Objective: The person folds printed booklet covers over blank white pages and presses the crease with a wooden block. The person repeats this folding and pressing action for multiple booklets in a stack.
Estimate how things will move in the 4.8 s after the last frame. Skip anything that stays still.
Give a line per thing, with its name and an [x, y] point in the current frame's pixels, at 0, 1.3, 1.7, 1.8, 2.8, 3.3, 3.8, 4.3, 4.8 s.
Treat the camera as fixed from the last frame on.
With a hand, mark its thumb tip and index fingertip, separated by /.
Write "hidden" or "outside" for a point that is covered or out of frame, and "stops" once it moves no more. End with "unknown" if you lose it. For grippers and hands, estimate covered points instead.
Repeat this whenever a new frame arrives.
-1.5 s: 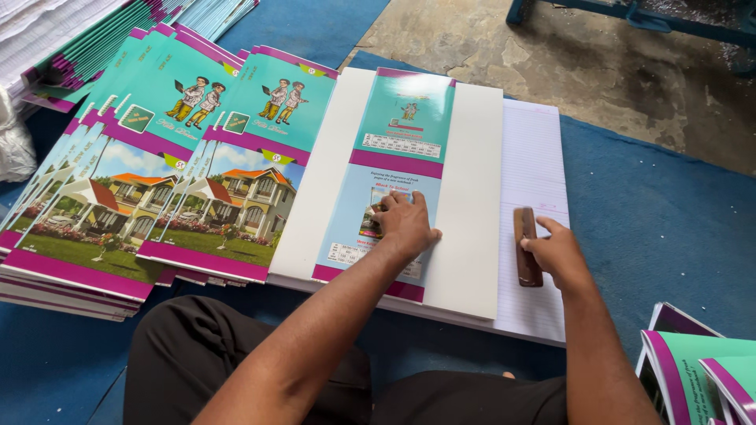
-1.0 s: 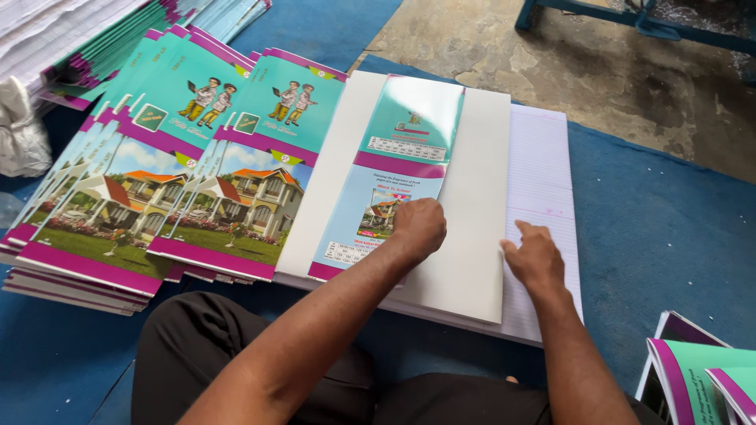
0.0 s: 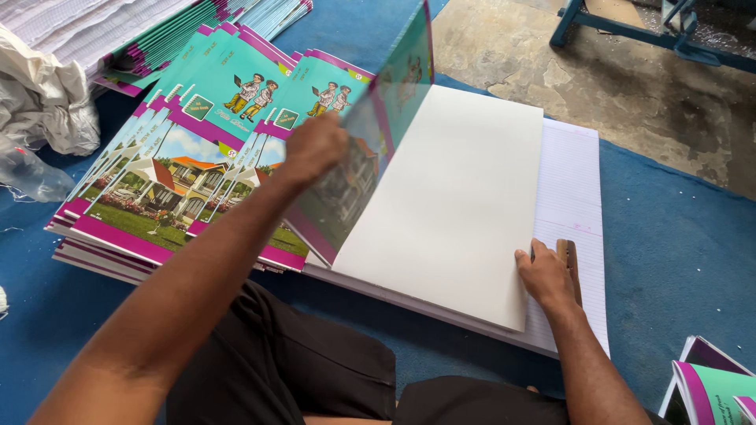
printed booklet cover with white inside: [364, 142] [182, 146] stops
printed booklet cover with white inside: [439, 207] [439, 207] [439, 207] [439, 207] [439, 183] [442, 186] [442, 187] [442, 193] [450, 195]
left hand: [339, 130]/[334, 129] [242, 167]/[224, 145] [349, 190]/[332, 174] [356, 197]/[337, 180] [351, 188]/[330, 177] [349, 188]/[334, 184] [343, 174]/[331, 191] [343, 176]/[340, 183] [353, 169]/[347, 183]
right hand: [519, 253]/[536, 242] [518, 241]/[545, 243] [508, 241]/[545, 239] [509, 241]/[544, 239] [521, 233]/[530, 220] [520, 235]/[527, 221] [530, 230]/[526, 215] [528, 243]/[527, 222] [536, 250]/[526, 243]

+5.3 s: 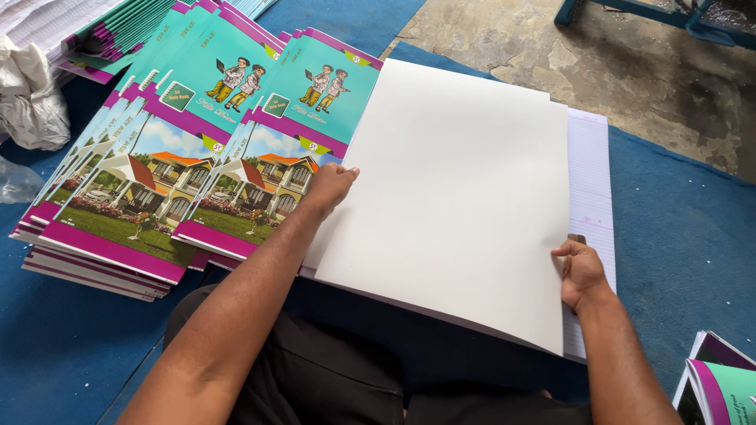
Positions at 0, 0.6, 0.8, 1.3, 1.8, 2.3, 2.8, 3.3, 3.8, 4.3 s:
printed booklet cover with white inside: [455, 198] [475, 199] [482, 198] [492, 191] [490, 175] [457, 171] [454, 175] [450, 180] stops
left hand: [357, 170]/[347, 179] [371, 187]/[368, 181] [377, 187]/[373, 181] [396, 186]/[393, 180] [396, 184]/[395, 173] [421, 181]/[410, 189] [408, 190]/[393, 182] [390, 184]/[386, 176] [391, 187]/[385, 177] [402, 182]/[406, 175]
right hand: [554, 250]/[545, 245] [577, 245]/[590, 220] [576, 243]/[584, 213] [595, 188]/[584, 162] [456, 188]/[469, 158] [440, 177]/[441, 155] [451, 174]/[476, 139] [440, 181]/[466, 144] [437, 184]/[463, 148] [437, 187]/[461, 154]

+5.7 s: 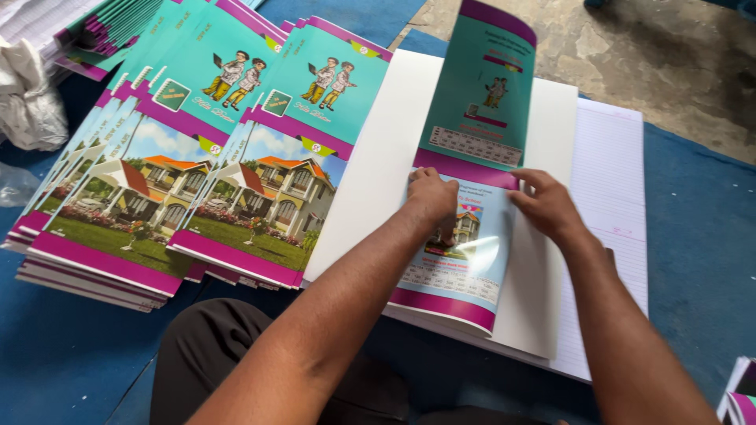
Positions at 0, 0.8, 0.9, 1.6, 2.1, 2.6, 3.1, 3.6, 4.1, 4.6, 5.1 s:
wooden block: [610, 262] [617, 293] [603, 260] [511, 176] [518, 108] [536, 73] [536, 77] [525, 129] [517, 225] [502, 333] [521, 343]
left hand: [449, 247]/[449, 188] [449, 249]/[452, 184] [450, 248]/[453, 182] [443, 245]/[449, 180] [437, 249]/[447, 179] [439, 243]/[446, 177] [438, 241]/[446, 179] [442, 241]/[448, 174] [439, 249]/[448, 180] [442, 248]/[448, 180] [463, 230]/[461, 207]
right hand: [512, 196]/[516, 176] [591, 282]/[603, 271] [585, 259]/[589, 247] [522, 196]/[508, 174] [531, 139]/[523, 116] [544, 102]/[549, 79] [541, 107]/[541, 83] [529, 155]/[521, 131] [513, 233]/[496, 209] [501, 317]/[474, 297] [518, 324]/[489, 300]

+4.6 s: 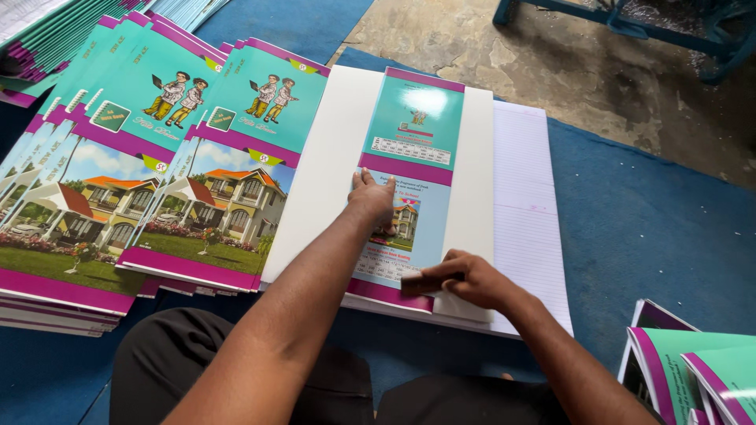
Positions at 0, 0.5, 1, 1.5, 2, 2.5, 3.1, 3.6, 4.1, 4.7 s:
wooden block: [430, 281] [448, 292] [550, 267] [535, 266] [520, 266] stops
printed booklet cover with white inside: [405, 179] [403, 176] [403, 182] [380, 172] [341, 129] [282, 130] [236, 152] stops
printed booklet cover with white inside: [328, 171] [328, 171] [328, 171] [328, 171] [328, 171] [328, 171] [328, 171] [395, 188] [401, 183] [417, 184]
left hand: [392, 235]/[392, 174] [408, 217]/[405, 197] [442, 241]/[428, 197] [412, 207]/[408, 182] [334, 143]/[329, 139] [226, 134]/[219, 116] [170, 172]/[170, 144] [190, 188]/[185, 160] [272, 176]/[269, 169] [291, 179]/[290, 182]
right hand: [446, 287]/[421, 272] [460, 291]/[434, 274] [535, 255]/[551, 236] [515, 242]/[540, 224] [483, 243]/[506, 230] [467, 244]/[496, 240] [467, 245]/[505, 234] [465, 238]/[492, 222] [481, 228]/[489, 208] [497, 233]/[493, 211]

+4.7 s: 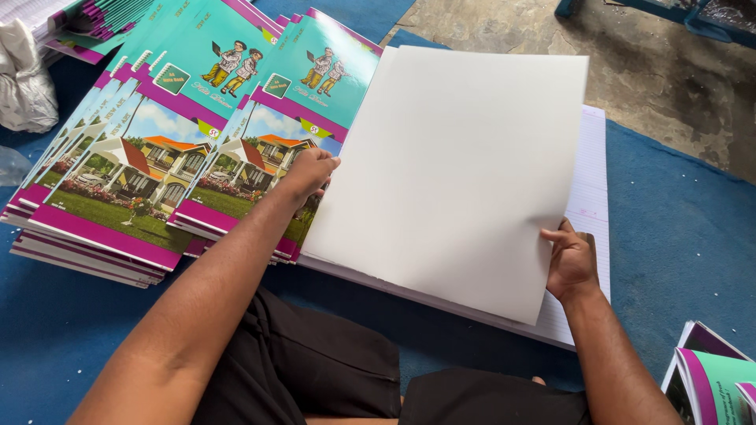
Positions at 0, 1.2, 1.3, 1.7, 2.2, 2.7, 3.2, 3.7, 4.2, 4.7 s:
printed booklet cover with white inside: [458, 177] [442, 179] [450, 179] [474, 182] [492, 185] [493, 186] [473, 161] [461, 155] [454, 167] [452, 170]
left hand: [338, 159]/[335, 163] [348, 185]/[337, 175] [355, 186]/[342, 169] [370, 187]/[360, 176] [390, 200]/[385, 200] [388, 198]/[394, 179] [426, 177]/[412, 185] [413, 176]/[405, 184] [395, 181]/[387, 174] [385, 177]/[383, 172]
right hand: [545, 232]/[541, 210] [523, 238]/[539, 229] [529, 239]/[547, 228] [565, 236]/[578, 218] [589, 205]/[593, 187] [511, 203]/[518, 171] [435, 199]/[439, 169] [465, 158]/[488, 125] [447, 173]/[471, 140] [439, 176]/[464, 144]

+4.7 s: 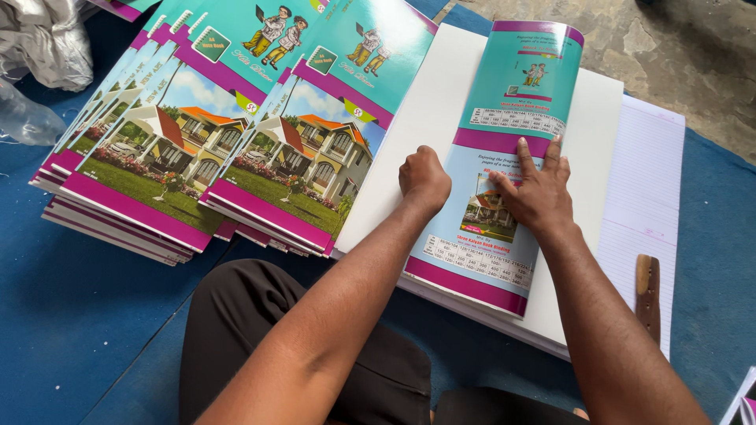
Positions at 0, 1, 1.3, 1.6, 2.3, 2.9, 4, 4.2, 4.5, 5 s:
wooden block: [647, 299] [647, 299] [647, 299] [647, 299] [647, 299] [656, 299] [561, 200] [557, 173] [561, 134] [577, 82]
left hand: [431, 173]/[429, 166] [449, 181]/[452, 175] [471, 205]/[463, 178] [472, 205]/[475, 171] [484, 232]/[479, 176] [479, 235]/[477, 175] [481, 234]/[479, 172] stops
right hand: [491, 176]/[521, 143] [487, 181]/[518, 149] [487, 179]/[517, 147] [488, 182]/[513, 151] [545, 195]/[550, 177] [631, 292]/[649, 286] [548, 218]/[541, 189] [552, 195]/[545, 168] [559, 160]/[554, 134] [575, 115]/[579, 89]

